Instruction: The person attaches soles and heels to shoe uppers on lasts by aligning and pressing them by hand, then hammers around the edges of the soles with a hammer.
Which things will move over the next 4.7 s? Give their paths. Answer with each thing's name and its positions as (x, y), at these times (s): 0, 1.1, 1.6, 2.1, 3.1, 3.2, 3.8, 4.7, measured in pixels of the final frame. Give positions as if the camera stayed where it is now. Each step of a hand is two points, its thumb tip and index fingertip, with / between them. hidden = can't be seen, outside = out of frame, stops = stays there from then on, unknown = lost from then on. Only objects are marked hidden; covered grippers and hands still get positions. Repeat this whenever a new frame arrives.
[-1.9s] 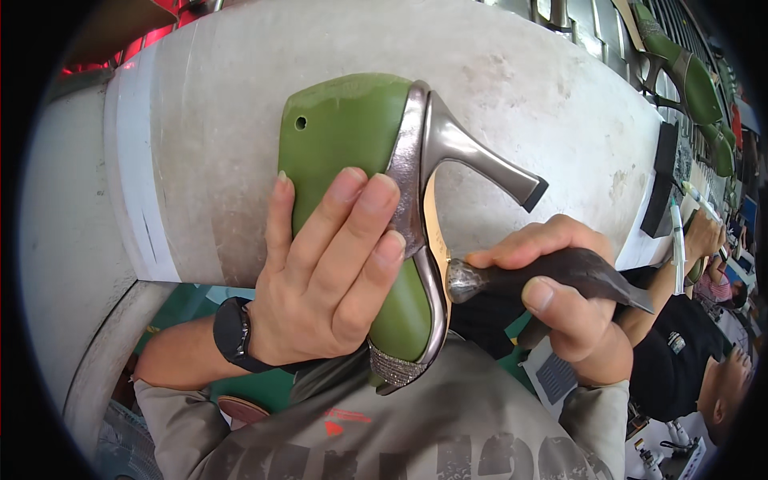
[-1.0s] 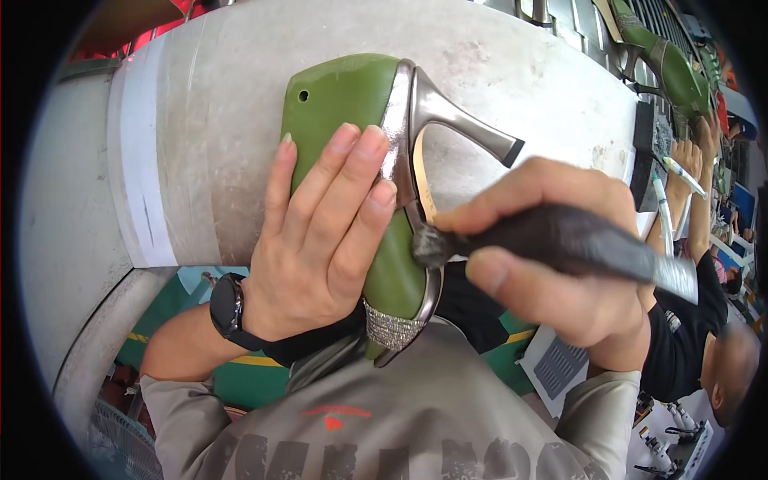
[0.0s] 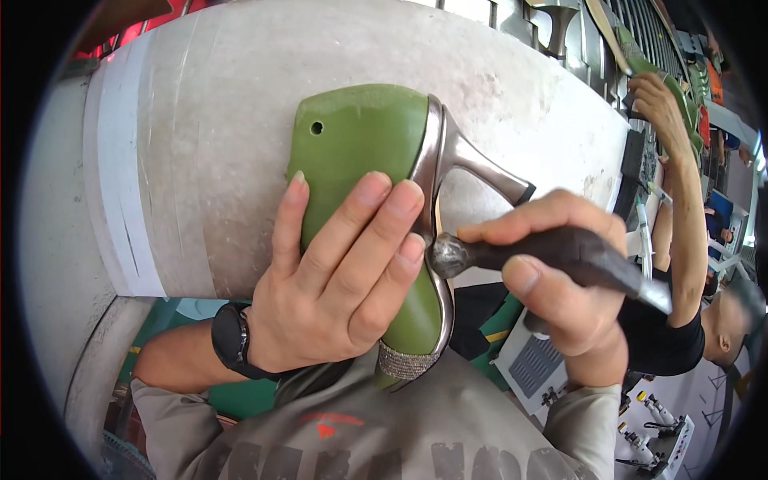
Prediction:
cobbler's hammer: (558, 254) (539, 165) (537, 347) (524, 349) (586, 187) stops
silver heeled sandal on green last: (386, 226) (399, 262) (414, 257) (417, 250) (452, 388) (452, 387) (454, 356) outside
left hand: (384, 256)/(408, 235) (374, 245)/(420, 208) (432, 255)/(470, 237) (425, 244)/(474, 222) (462, 425)/(492, 338) (463, 424)/(492, 337) (485, 375)/(516, 296) (404, 299)/(418, 258)
right hand: (519, 271)/(495, 232) (605, 129)/(533, 129) (589, 371)/(549, 344) (577, 372)/(534, 345) (406, 362)/(474, 382) (406, 363)/(473, 381) (401, 359)/(459, 323) outside

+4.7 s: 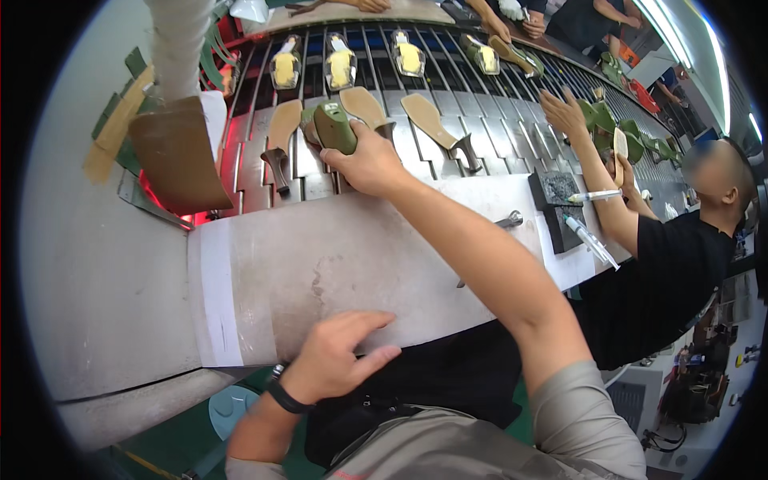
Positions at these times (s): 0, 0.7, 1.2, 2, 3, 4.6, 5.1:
silver heeled sandal on green last: (331, 130) (319, 135) (319, 135) (319, 135) (319, 135) (365, 115) (364, 124)
sandal upper on green last: (409, 55) (409, 55) (409, 55) (400, 117) (282, 248) (255, 245) (247, 255)
tan sole with silver heel: (437, 126) (424, 83) (417, 33) (456, 113) (381, 234) (364, 237) (364, 237)
left hand: (390, 343)/(387, 314) (406, 263)/(403, 239) (405, 268)/(402, 245) (376, 251)/(376, 204) (229, 219)/(275, 200) (209, 234)/(232, 207) (199, 243)/(225, 211)
right hand: (332, 150)/(348, 132) (442, 89)/(443, 89) (414, 42)/(433, 34) (429, 125)/(434, 121) (384, 243)/(376, 265) (378, 103)/(397, 110) (334, 267)/(342, 276)

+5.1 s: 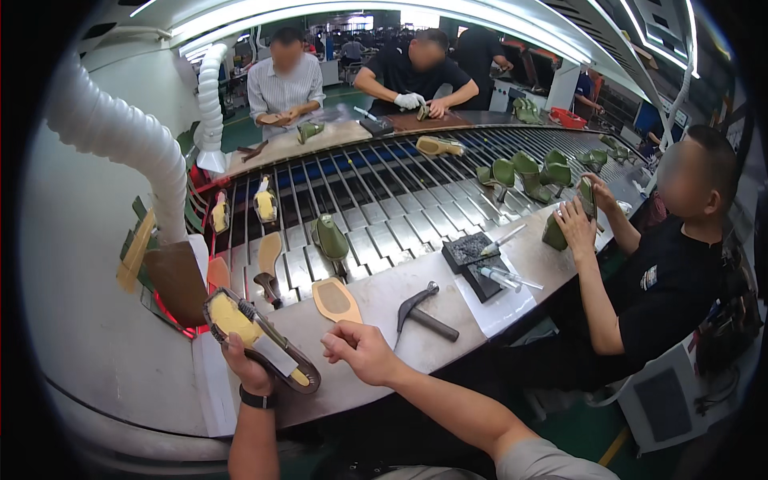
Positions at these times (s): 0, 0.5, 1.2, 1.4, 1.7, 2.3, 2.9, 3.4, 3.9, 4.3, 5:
sandal upper on green last: (260, 341) (266, 330) (295, 335) (298, 341) (299, 358) (298, 358) (301, 362) (300, 363) (312, 387) (312, 387) (308, 369)
tan sole with silver heel: (340, 310) (340, 310) (398, 398) (402, 390) (398, 360) (345, 378) stops
left hand: (225, 329)/(241, 310) (236, 318)/(245, 293) (257, 317)/(277, 293) (254, 326)/(282, 297) (269, 327)/(285, 292) (268, 318)/(295, 289) (266, 316)/(307, 303) (267, 327)/(296, 311) (275, 378)/(290, 340) (275, 381)/(289, 342) (265, 358)/(275, 326)
right hand: (323, 338)/(331, 347) (347, 328)/(351, 332) (418, 403)/(407, 396) (406, 406)/(401, 395) (392, 373)/(383, 369) (340, 351)/(327, 333) (348, 367)/(341, 361) (356, 355)/(357, 342) (354, 377)/(359, 362) (358, 376)/(361, 367) (348, 382)/(339, 350)

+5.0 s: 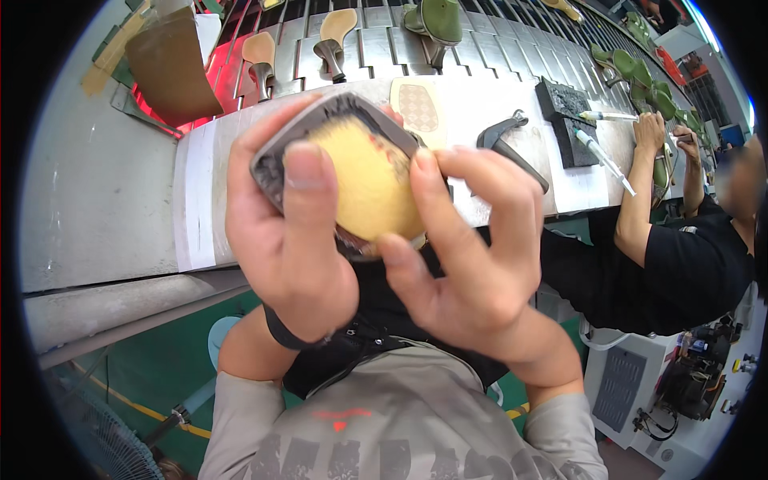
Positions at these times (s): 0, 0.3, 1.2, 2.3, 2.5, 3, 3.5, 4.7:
sandal upper on green last: (358, 180) (343, 172) (335, 145) (331, 213) (331, 223) (354, 220) (381, 254) (412, 142)
tan sole with silver heel: (419, 118) (419, 118) (426, 159) (415, 276) (417, 284) (406, 292) (398, 311) (465, 155)
left hand: (277, 144)/(314, 92) (276, 102)/(327, 74) (252, 53)/(317, 35) (231, 140)/(400, 143) (253, 158)/(416, 169) (291, 170)/(420, 175) (339, 237)/(395, 211) unknown
right hand: (421, 218)/(431, 156) (451, 148)/(432, 124) (419, 189)/(441, 163) (414, 291)/(390, 299) (413, 306)/(393, 316) (417, 301)/(396, 315) (389, 329)/(386, 341) (470, 180)/(438, 181)

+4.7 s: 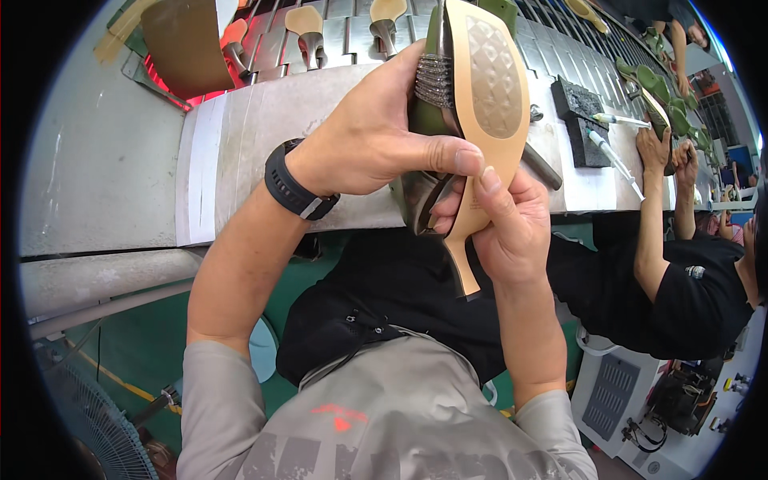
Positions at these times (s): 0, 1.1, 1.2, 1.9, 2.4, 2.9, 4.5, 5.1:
sandal upper on green last: (434, 120) (341, 215) (339, 214) (359, 236) (419, 147) (428, 186) (371, 180) (392, 173)
tan sole with silver heel: (486, 138) (314, 268) (312, 272) (329, 301) (441, 147) (433, 210) (386, 196) (417, 177)
right hand: (490, 162)/(456, 162) (372, 270)/(410, 259) (372, 267)/(407, 257) (392, 263)/(420, 274) (460, 197)/(433, 221) (453, 277)/(393, 277) (412, 95)/(379, 144) (419, 106)/(448, 113)

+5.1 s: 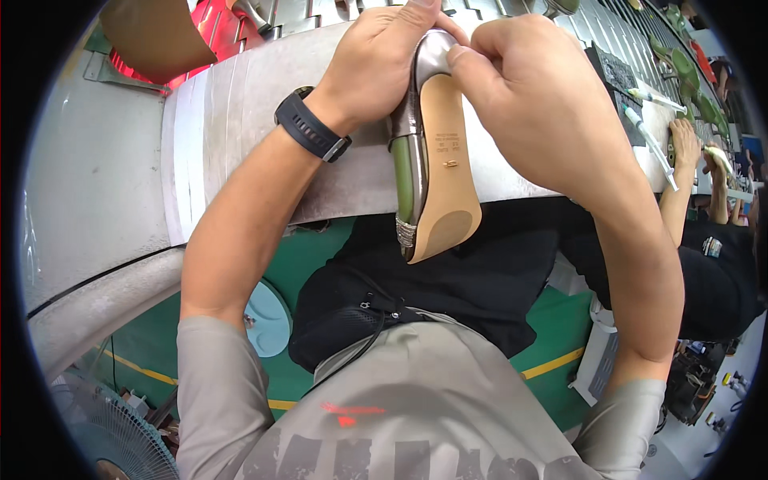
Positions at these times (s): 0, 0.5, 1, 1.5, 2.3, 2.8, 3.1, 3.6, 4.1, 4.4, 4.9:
sandal upper on green last: (416, 150) (419, 155) (429, 155) (430, 157) (428, 160) (431, 159) (430, 160) (422, 163) (340, 139) (334, 138) (344, 123)
tan sole with silver heel: (448, 156) (452, 159) (464, 162) (465, 161) (460, 165) (464, 170) (465, 165) (452, 174) (370, 158) (362, 161) (367, 154)
left hand: outside/(475, 49) (470, 26)/(466, 51) (474, 30)/(466, 51) (421, 2)/(442, 20) (448, 6)/(475, 37) (455, 5)/(474, 37) (453, 4)/(472, 39) (473, 79)/(451, 29) (353, 220)/(305, 149) (352, 171)/(326, 120) (347, 159)/(319, 129)
right hand: (452, 68)/(487, 78) (456, 101)/(489, 96) (435, 110)/(467, 119) (452, 143)/(488, 150) (452, 157)/(485, 169) (438, 125)/(487, 158) (443, 221)/(480, 157) (416, 110)/(439, 96) (401, 107)/(410, 65) (374, 164)/(383, 134) (397, 134)/(385, 74)

